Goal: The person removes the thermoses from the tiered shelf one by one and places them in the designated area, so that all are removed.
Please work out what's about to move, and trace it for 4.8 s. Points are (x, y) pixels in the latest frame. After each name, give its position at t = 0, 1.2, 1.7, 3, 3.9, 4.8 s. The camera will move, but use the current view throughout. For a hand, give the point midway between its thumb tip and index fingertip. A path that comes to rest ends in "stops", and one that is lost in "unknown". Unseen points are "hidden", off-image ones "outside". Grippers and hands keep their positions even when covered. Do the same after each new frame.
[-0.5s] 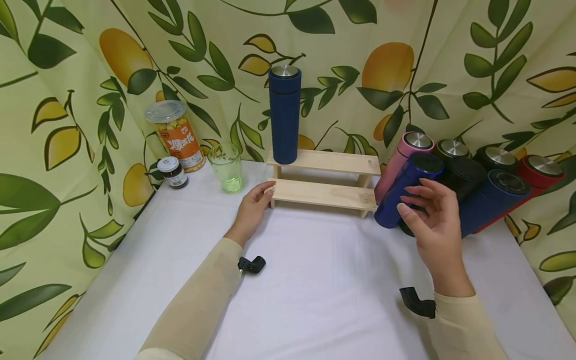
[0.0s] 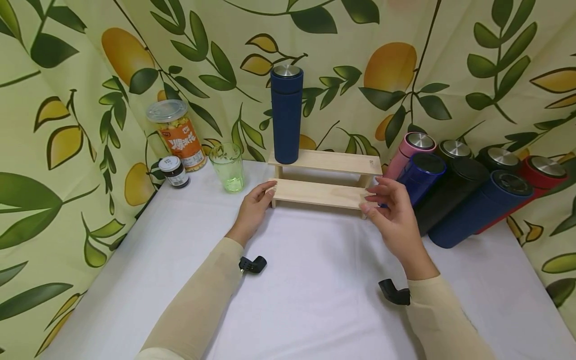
navy thermos with silver top: (287, 114) (287, 114) (287, 114) (286, 113) (293, 121) (321, 151)
right hand: (375, 193) (319, 176) (306, 150) (290, 117) (296, 126) (323, 159)

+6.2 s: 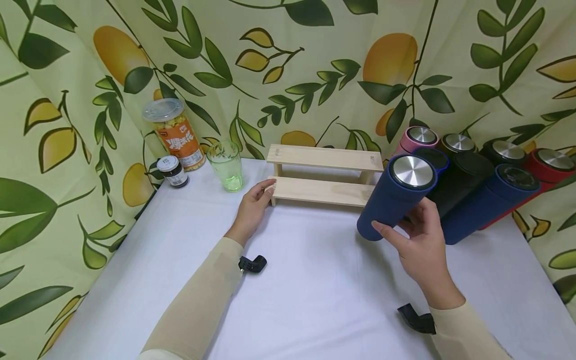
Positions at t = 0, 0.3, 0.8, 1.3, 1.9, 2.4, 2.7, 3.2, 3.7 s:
navy thermos with silver top: (394, 198) (415, 203) (465, 207) (504, 207) (529, 221) (530, 221) (524, 217) stops
right hand: (395, 208) (415, 214) (461, 217) (508, 219) (551, 222) (546, 227) (534, 223) (526, 223) (541, 227)

